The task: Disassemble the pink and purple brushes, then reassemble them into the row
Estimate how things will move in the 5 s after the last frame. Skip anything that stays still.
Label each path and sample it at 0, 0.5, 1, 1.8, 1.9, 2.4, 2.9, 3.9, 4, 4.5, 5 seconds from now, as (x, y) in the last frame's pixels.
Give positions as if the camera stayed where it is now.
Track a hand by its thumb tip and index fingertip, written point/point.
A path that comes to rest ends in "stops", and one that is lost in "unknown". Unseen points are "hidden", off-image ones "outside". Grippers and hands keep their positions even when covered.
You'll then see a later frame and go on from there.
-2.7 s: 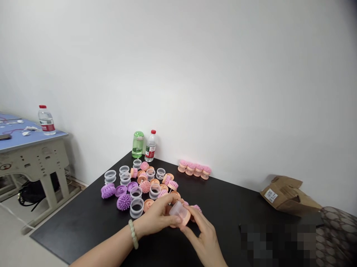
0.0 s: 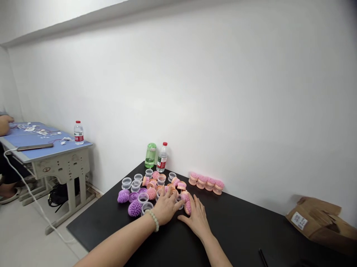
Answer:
pink bristle brush head: (219, 184) (219, 184) (219, 184) (218, 183) (219, 183) (203, 194) (194, 223) stops
clear plastic brush body: (218, 189) (218, 189) (218, 189) (208, 195) (206, 196) (199, 200) (183, 221) stops
peach brush cap: (217, 192) (217, 192) (217, 192) (205, 198) (204, 198) (195, 202) (190, 209) (177, 225) stops
left hand: (177, 211)/(186, 199) (156, 237)/(162, 200) (154, 220)/(160, 194) (185, 219)/(190, 209) (183, 213)/(187, 205) (180, 225)/(184, 202) (177, 221)/(184, 215) (181, 225)/(183, 219) stops
right hand: (182, 216)/(188, 194) (183, 214)/(190, 194) (187, 209)/(193, 195) (216, 182)/(220, 180) (216, 182)/(221, 181) (202, 197)/(209, 190) (180, 229)/(187, 209) (176, 235)/(184, 213) (176, 238)/(186, 209) stops

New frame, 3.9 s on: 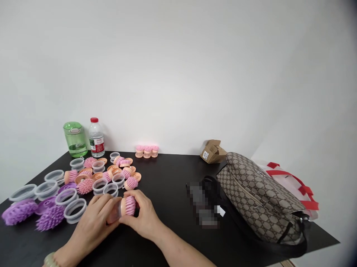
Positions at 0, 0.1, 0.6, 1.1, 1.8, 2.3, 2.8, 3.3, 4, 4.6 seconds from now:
pink bristle brush head: (129, 205) (129, 205) (130, 205) (130, 205) (130, 205) (129, 204) (128, 204) (140, 195) (126, 205) (126, 205)
clear plastic brush body: (119, 208) (119, 209) (119, 208) (119, 208) (119, 209) (119, 209) (118, 209) (113, 210) (106, 206) (111, 211)
peach brush cap: (113, 214) (113, 215) (113, 214) (112, 215) (112, 215) (112, 215) (111, 216) (104, 223) (114, 209) (118, 214)
left hand: (120, 210)/(122, 202) (120, 210)/(122, 202) (119, 210)/(122, 202) (120, 211)/(122, 202) (120, 211)/(122, 202) (120, 210)/(123, 202) (122, 213)/(122, 196) (109, 204)/(117, 188) (107, 212)/(113, 190) (115, 214)/(111, 207)
right hand: (113, 225)/(123, 196) (112, 228)/(125, 190) (117, 225)/(126, 190) (118, 222)/(126, 191) (121, 221)/(125, 197) (120, 216)/(126, 195) (121, 213)/(127, 199) (135, 201)/(139, 190) (119, 218)/(126, 191) (109, 241)/(119, 202)

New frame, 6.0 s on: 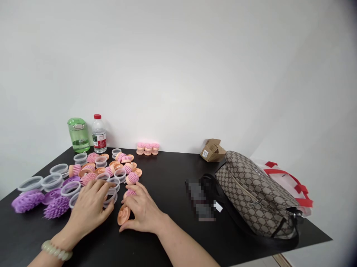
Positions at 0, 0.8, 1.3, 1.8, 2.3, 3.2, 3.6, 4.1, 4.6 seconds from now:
pink bristle brush head: (130, 194) (129, 197) (124, 199) stops
clear plastic brush body: (110, 197) (109, 205) (96, 215) stops
pink bristle brush head: (155, 146) (155, 146) (155, 146) (154, 148) (155, 155) (132, 196) (139, 190) stops
clear plastic brush body: (155, 151) (155, 151) (155, 151) (154, 153) (154, 158) (127, 199) (132, 191) stops
peach brush cap: (155, 153) (155, 153) (155, 153) (153, 155) (153, 161) hidden hidden hidden hidden
left hand: (113, 197)/(115, 188) (115, 192)/(114, 192) (115, 193)/(115, 188) (123, 202)/(122, 189) (125, 201)/(122, 191) (126, 198)/(127, 195) (134, 191)/(133, 189) (130, 193)/(132, 190) (131, 194)/(132, 191)
right hand: (114, 233)/(122, 209) (128, 220)/(127, 188) (135, 192)/(137, 178) (155, 153)/(154, 145) (153, 155)/(156, 152) (129, 194)/(130, 187) (135, 196)/(140, 178) (134, 197)/(138, 181) (135, 194)/(139, 179)

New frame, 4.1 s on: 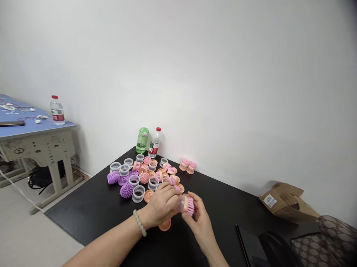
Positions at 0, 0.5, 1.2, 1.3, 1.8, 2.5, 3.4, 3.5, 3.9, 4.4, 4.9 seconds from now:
pink bristle brush head: (189, 205) (189, 205) (189, 210) (190, 214) (199, 204) (193, 219) stops
clear plastic brush body: (181, 204) (181, 204) (178, 206) (178, 208) (165, 179) (175, 201) (176, 204) (175, 203) (171, 192) (179, 228) (180, 226)
peach brush cap: hidden hidden (171, 206) (171, 206) (166, 187) (182, 206) (183, 208) (183, 208) (192, 209) (198, 203) (187, 206)
left hand: (183, 205)/(184, 202) (182, 206)/(183, 203) (182, 218)/(181, 198) (181, 216)/(180, 199) (166, 181)/(170, 171) (178, 219)/(176, 192) (179, 216)/(178, 197) (180, 217)/(178, 198) (173, 191)/(166, 192) (183, 243)/(184, 220) (181, 240)/(180, 220)
right hand: (182, 210)/(186, 195) (183, 208)/(186, 194) (183, 216)/(187, 202) (183, 218)/(187, 206) (193, 205)/(196, 194) (185, 214)/(184, 198) (183, 212)/(182, 197) (182, 211)/(182, 200) (192, 210)/(192, 204) (196, 203)/(200, 201) (191, 201)/(190, 199)

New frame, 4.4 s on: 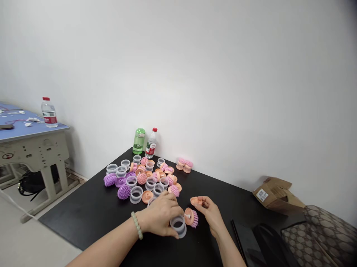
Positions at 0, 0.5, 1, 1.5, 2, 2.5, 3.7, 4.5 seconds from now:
peach brush cap: (163, 224) (163, 224) (163, 224) (163, 224) (163, 224) (162, 212) (147, 201) (147, 201)
pink bristle brush head: (191, 217) (191, 217) (192, 219) (189, 212) (187, 211) stops
clear plastic brush body: (178, 226) (178, 224) (177, 214) (177, 209) (173, 208) stops
peach brush cap: (196, 201) (185, 204) (180, 199) stops
left hand: (182, 240)/(182, 218) (180, 238)/(178, 218) (177, 217)/(176, 209) (174, 205)/(174, 203) (176, 215)/(171, 201) (166, 225)/(168, 196) (161, 221)/(175, 185) (159, 213)/(169, 191)
right hand: (194, 201)/(197, 199) (189, 199)/(188, 197) (194, 229)/(186, 200) (187, 221)/(184, 197) (189, 218)/(188, 197) (188, 216)/(188, 197) (189, 207)/(190, 191) (189, 218)/(186, 195)

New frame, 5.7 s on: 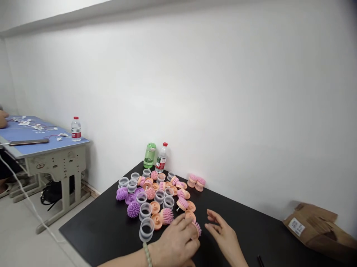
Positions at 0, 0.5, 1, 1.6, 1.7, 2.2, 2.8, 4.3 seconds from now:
assembled pink brush: (200, 184) (199, 183) (206, 186) (191, 223) (192, 226) stops
right hand: (206, 221)/(205, 210) (198, 185)/(203, 179) (203, 183)/(212, 182) (187, 231)/(193, 210) (188, 233)/(193, 215) (184, 235)/(191, 221) (186, 240)/(192, 214) (186, 238)/(191, 215)

